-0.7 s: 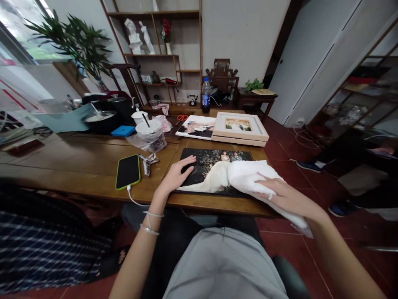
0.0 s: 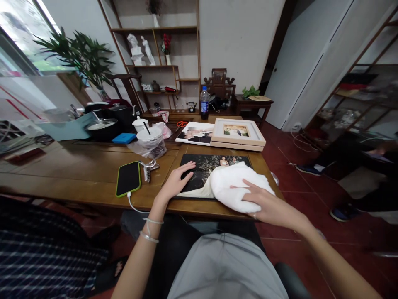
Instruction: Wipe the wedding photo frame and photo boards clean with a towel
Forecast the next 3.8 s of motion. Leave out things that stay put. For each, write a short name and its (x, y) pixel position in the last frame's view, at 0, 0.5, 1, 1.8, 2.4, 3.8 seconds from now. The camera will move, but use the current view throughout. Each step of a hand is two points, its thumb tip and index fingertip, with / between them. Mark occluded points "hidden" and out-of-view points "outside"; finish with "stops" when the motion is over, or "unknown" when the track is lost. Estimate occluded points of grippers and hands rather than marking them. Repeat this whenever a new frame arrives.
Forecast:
white towel: (239, 185) (237, 158) (238, 178) (230, 160) (219, 173) (212, 167)
right hand: (252, 211)/(241, 209) (250, 171)/(236, 168) (245, 199)/(231, 194) (231, 174)/(220, 169) (226, 192)/(213, 188) (209, 182)/(199, 174)

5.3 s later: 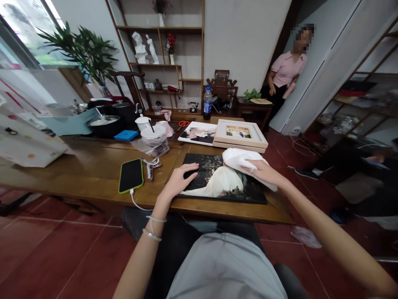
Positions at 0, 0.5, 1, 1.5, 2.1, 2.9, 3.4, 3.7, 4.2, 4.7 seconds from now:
white towel: (245, 163) (224, 162) (248, 165) (223, 170) (252, 174) (230, 180) (252, 183) (219, 188) (245, 193) (253, 145)
right hand: (244, 167)/(236, 163) (223, 171)/(214, 171) (249, 172)/(240, 170) (226, 185)/(213, 181) (253, 184)/(243, 179) (234, 197)/(220, 191) (253, 198)/(239, 192) (215, 212)/(202, 203) (264, 215)/(242, 216) (265, 160)/(262, 162)

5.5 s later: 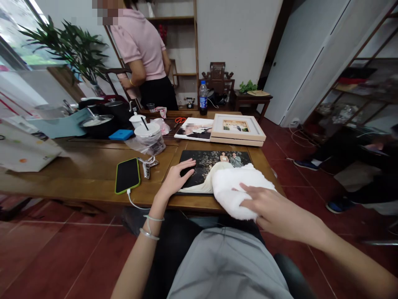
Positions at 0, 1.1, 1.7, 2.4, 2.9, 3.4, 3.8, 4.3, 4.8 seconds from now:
white towel: (241, 190) (226, 186) (221, 160) (224, 158) (206, 182) (235, 163) (201, 150) (251, 159) (231, 152)
right hand: (260, 210)/(242, 209) (229, 211)/(214, 200) (217, 176)/(209, 168) (223, 170)/(215, 163) (215, 203)/(201, 202) (240, 168)/(229, 168) (204, 159)/(196, 160) (257, 164)/(246, 163) (231, 162)/(223, 155)

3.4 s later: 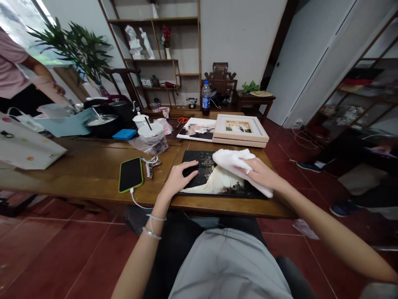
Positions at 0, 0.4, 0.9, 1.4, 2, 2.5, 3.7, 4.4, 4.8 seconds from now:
white towel: (238, 164) (204, 151) (254, 160) (234, 153) (243, 197) (236, 154) (225, 165) (228, 157) (211, 181)
left hand: (198, 171)/(200, 163) (197, 171)/(199, 164) (197, 171)/(200, 163) (198, 171)/(200, 163) (198, 172)/(200, 163) (197, 171)/(200, 163) (197, 171)/(200, 163) (197, 171)/(200, 163) (191, 163)/(197, 156)
right hand: (243, 169)/(232, 169) (207, 159)/(199, 161) (261, 165)/(249, 165) (234, 163)/(226, 156) (271, 222)/(243, 222) (245, 167)/(229, 161) (217, 183)/(211, 177) (218, 168)/(215, 163) (215, 204)/(201, 201)

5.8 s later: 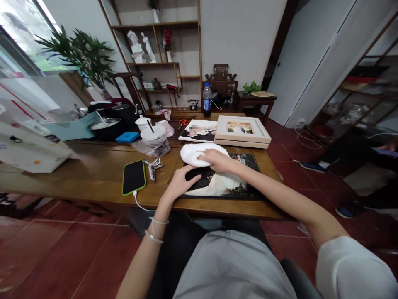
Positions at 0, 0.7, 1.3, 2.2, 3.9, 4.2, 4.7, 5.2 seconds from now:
white towel: (201, 154) (249, 157) (243, 163) (225, 174) (270, 178) (253, 157) (232, 164) (232, 187)
right hand: (214, 161)/(200, 161) (257, 169)/(243, 166) (254, 178)/(236, 172) (228, 193)/(212, 187) (277, 181)/(275, 181) (250, 157)/(248, 158) (230, 176)/(218, 170) (246, 208)/(227, 205)

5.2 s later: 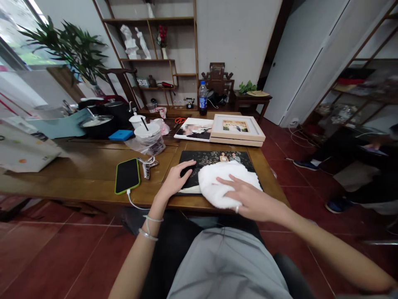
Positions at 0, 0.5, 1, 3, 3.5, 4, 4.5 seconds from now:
white towel: (226, 184) (239, 154) (213, 175) hidden (282, 173) (282, 144) (250, 169)
dark wedding photo board with stand: (216, 173) (217, 173) (216, 173) hidden (243, 148) (217, 166) (213, 169)
left hand: (192, 169)/(198, 162) (192, 169)/(198, 162) (187, 165)/(194, 160) (195, 166)/(192, 160) (203, 165)/(201, 160) (186, 163)/(186, 163) (189, 164)/(189, 165)
right hand: (239, 204)/(221, 202) (232, 162)/(224, 158) (218, 196)/(205, 191) unknown

